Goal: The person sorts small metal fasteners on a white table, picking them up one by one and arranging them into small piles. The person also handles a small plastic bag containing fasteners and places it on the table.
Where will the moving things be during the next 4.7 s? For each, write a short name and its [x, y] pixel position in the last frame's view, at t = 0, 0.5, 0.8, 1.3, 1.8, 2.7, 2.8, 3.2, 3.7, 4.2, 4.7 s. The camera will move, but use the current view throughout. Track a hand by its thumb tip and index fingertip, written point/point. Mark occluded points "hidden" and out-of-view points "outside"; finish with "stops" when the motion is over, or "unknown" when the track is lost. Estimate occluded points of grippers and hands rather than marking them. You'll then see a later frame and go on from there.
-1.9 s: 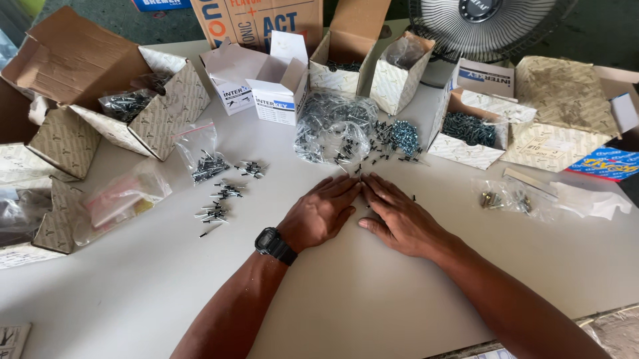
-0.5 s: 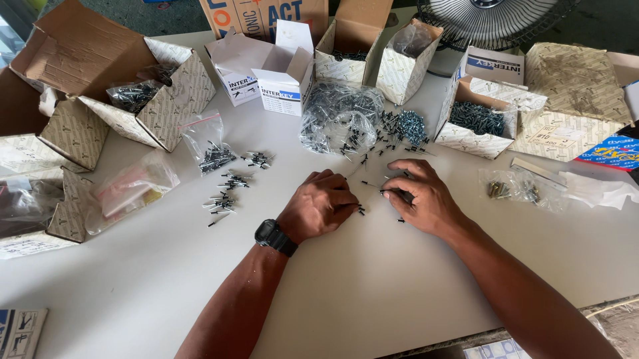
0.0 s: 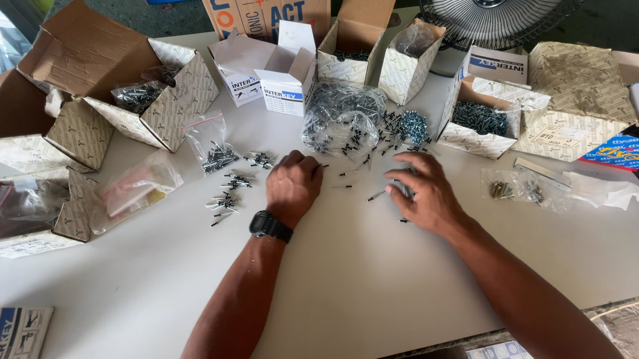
small bunch of black and silver rivets: [356, 200] [352, 191] [354, 211] stops
left hand: [319, 171]/[316, 173] [349, 201]/[358, 189] [349, 215]/[361, 207] [346, 216]/[358, 204] [350, 213]/[356, 203] [361, 226]/[364, 207] stops
right hand: [395, 187]/[390, 181] [377, 199]/[376, 193] [374, 199]/[374, 197] [370, 224]/[366, 210] [363, 215]/[365, 211] [442, 173]/[436, 170] [432, 195]/[429, 189] [427, 211]/[418, 196] [414, 208]/[408, 198] [416, 214]/[415, 209] [415, 216]/[414, 213]

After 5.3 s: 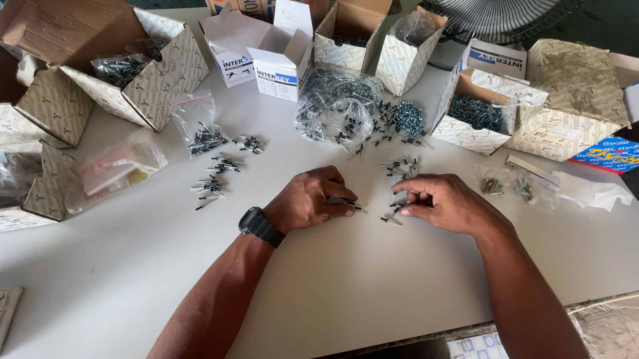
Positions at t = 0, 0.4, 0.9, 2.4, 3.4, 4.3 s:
small bunch of black and silver rivets: [348, 204] [349, 204] [344, 206] [357, 219] [349, 219] [342, 223]
left hand: [354, 210]/[357, 199] [352, 211]/[356, 200] [351, 213]/[355, 206] [356, 255]/[347, 206] [348, 225]/[352, 211] [341, 256]/[343, 201]
right hand: [406, 210]/[396, 192] [403, 214]/[395, 202] [380, 232]/[376, 204] [367, 230]/[357, 203] [358, 241]/[357, 214] [376, 246]/[369, 207]

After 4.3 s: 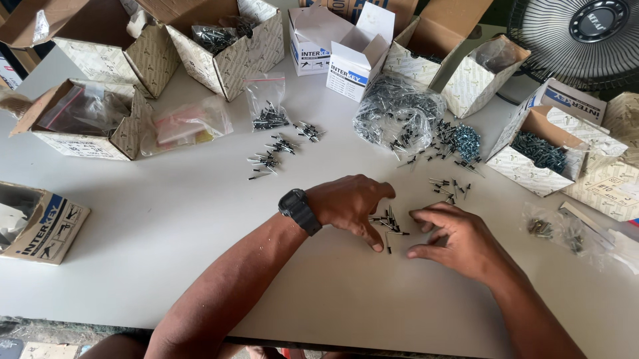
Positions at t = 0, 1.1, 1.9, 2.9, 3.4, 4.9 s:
small bunch of black and silver rivets: [387, 223] [288, 198] [253, 194] stops
left hand: [382, 254]/[391, 204] [288, 199]/[286, 196] [243, 183]/[253, 180] [343, 225]/[348, 212] [398, 200]/[404, 182] [402, 222]/[416, 209]
right hand: [413, 255]/[413, 217] [297, 201]/[288, 193] [273, 188]/[265, 185] [408, 246]/[406, 229] [418, 216]/[447, 176] [401, 240]/[424, 189]

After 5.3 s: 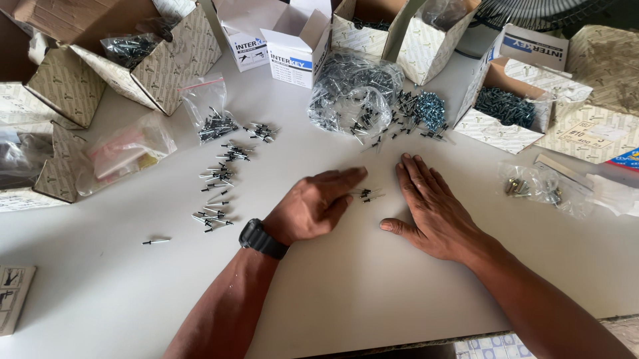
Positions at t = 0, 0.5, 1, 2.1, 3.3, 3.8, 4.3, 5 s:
small bunch of black and silver rivets: hidden [406, 190] [406, 190] [406, 190] [406, 190] [383, 197] [379, 201] [314, 205]
left hand: [349, 197]/[368, 175] [324, 189]/[351, 158] [324, 189]/[352, 158] [325, 191]/[353, 162] [326, 191]/[352, 162] [364, 222]/[360, 176] [369, 213]/[368, 193] [307, 196]/[307, 201]
right hand: [381, 226]/[398, 170] [403, 214]/[421, 147] [435, 181]/[431, 163] [430, 185]/[425, 178] [419, 226]/[419, 171] [402, 206]/[392, 186] [402, 218]/[391, 194] [310, 213]/[304, 199]

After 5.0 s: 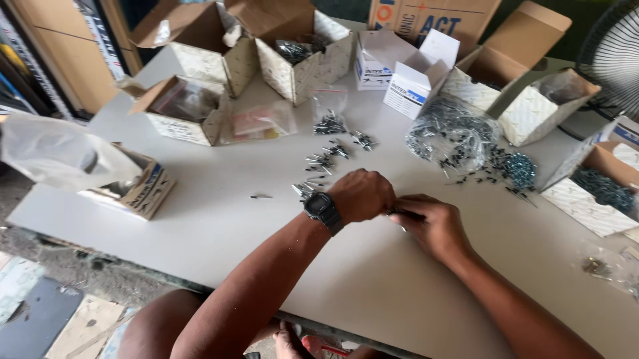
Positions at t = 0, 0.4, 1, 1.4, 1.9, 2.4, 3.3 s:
small zip bag of rivets: [329, 112] [329, 112] [329, 112] [329, 112] [329, 112] [329, 112] [342, 106]
small bunch of black and silver rivets: [395, 212] [347, 182] [342, 187] hidden hidden hidden hidden
pile of black and silver rivets: [336, 152] [336, 152] [336, 152] [329, 169] [321, 173] [352, 176] [358, 179]
left hand: [387, 205]/[385, 209] [335, 181]/[334, 184] [272, 192]/[274, 190] [305, 196]/[309, 181] [314, 188]/[317, 163] [344, 182]/[348, 171] [344, 129]/[321, 89]
right hand: [392, 217]/[390, 205] [347, 188]/[344, 177] [332, 167]/[358, 130] [331, 183]/[345, 139] [307, 197]/[317, 153] [344, 184]/[345, 162] [373, 147]/[375, 133]

